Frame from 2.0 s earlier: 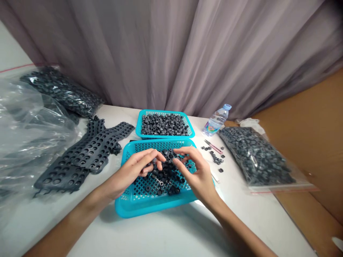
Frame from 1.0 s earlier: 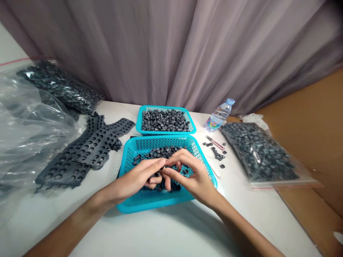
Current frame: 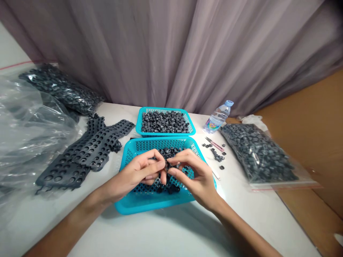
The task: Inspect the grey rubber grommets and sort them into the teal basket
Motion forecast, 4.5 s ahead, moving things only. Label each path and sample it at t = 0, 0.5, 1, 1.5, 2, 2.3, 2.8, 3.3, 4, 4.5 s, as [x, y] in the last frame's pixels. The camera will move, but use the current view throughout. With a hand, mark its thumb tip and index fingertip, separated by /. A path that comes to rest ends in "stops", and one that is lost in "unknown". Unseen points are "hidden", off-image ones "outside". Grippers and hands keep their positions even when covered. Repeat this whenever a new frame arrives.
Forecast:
left hand: [165, 161]/[161, 169] [166, 161]/[161, 170] [168, 159]/[168, 168] [169, 161]/[167, 165] [169, 162]/[165, 167] [169, 161]/[165, 168] [163, 167]/[168, 162] [165, 166]/[167, 160] [168, 164]/[165, 162] [167, 163]/[165, 164]

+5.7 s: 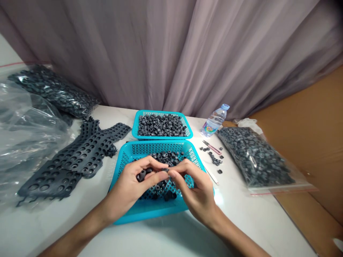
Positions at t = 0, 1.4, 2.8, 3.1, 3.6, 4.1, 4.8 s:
handful of grey rubber grommets: [143, 175] [143, 171] [140, 165] [138, 167] [139, 170] [143, 170] hidden
left hand: [168, 173]/[165, 171] [158, 164]/[155, 171] [146, 143]/[155, 154] [137, 140]/[154, 153] [140, 144]/[158, 155] [148, 151]/[153, 158] [150, 149]/[154, 157]
right hand: [171, 173]/[170, 178] [202, 145]/[203, 147] [191, 150]/[188, 153] [146, 170]/[144, 162] [145, 167]/[144, 166] [151, 159]/[151, 160] [156, 152]/[156, 155]

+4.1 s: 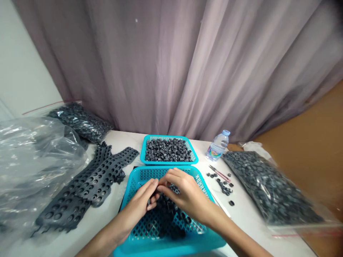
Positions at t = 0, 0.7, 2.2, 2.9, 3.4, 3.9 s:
handful of grey rubber grommets: [152, 198] hidden [148, 193] [149, 196] stops
left hand: [157, 178]/[161, 185] [159, 177]/[163, 185] [157, 177]/[164, 176] [159, 179]/[163, 181] stops
right hand: [160, 187]/[160, 188] [165, 180]/[164, 183] [170, 183]/[167, 178] [168, 187]/[165, 181] [168, 189]/[165, 183] [169, 190]/[165, 182]

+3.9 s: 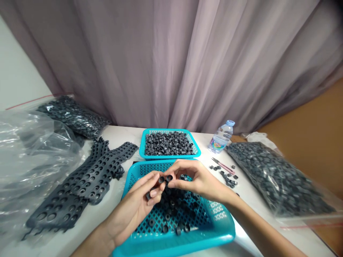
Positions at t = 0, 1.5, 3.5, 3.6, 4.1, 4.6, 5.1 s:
grey rubber grommet: hidden hidden hidden [175, 154] [179, 150] [173, 149] [183, 153]
right hand: [170, 186]/[165, 178] [177, 178]/[169, 159] [184, 153]/[186, 153] [187, 152]/[188, 151] [192, 151]/[192, 147] [188, 150]/[187, 151] [190, 157]/[186, 150]

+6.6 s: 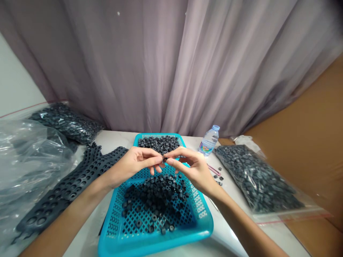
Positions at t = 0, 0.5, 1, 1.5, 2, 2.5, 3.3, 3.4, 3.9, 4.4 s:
left hand: [163, 159]/[165, 164] [163, 158]/[165, 165] [166, 168]/[166, 163] [164, 168]/[165, 162] [147, 153]/[147, 152] [150, 156]/[150, 155] [154, 153]/[154, 152] [153, 152]/[153, 150] [149, 142]/[150, 145] [148, 141]/[148, 145]
right hand: [168, 162]/[164, 158] [169, 162]/[166, 160] [170, 161]/[168, 161] [179, 166]/[176, 169] [213, 173]/[214, 174] [200, 160]/[208, 164] [165, 153]/[164, 149] [167, 151]/[167, 149] [171, 148]/[170, 148] [168, 150]/[172, 146]

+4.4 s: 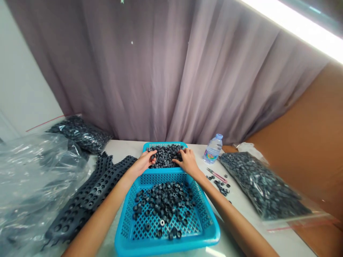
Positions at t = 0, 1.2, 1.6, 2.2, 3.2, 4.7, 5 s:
handful of grey rubber grommets: [152, 158] hidden [155, 158] [152, 154] [149, 154] [165, 171] [165, 173]
left hand: [157, 150]/[156, 154] [161, 157]/[157, 160] [159, 149]/[159, 154] [155, 146]/[156, 151] [154, 147]/[154, 151] [168, 159]/[170, 161] [165, 161]/[169, 163]
right hand: [175, 158]/[178, 154] [177, 156]/[178, 156] [179, 155]/[178, 154] [177, 156]/[178, 156] [178, 155]/[179, 155] [183, 156]/[183, 158] [181, 158]/[181, 157]

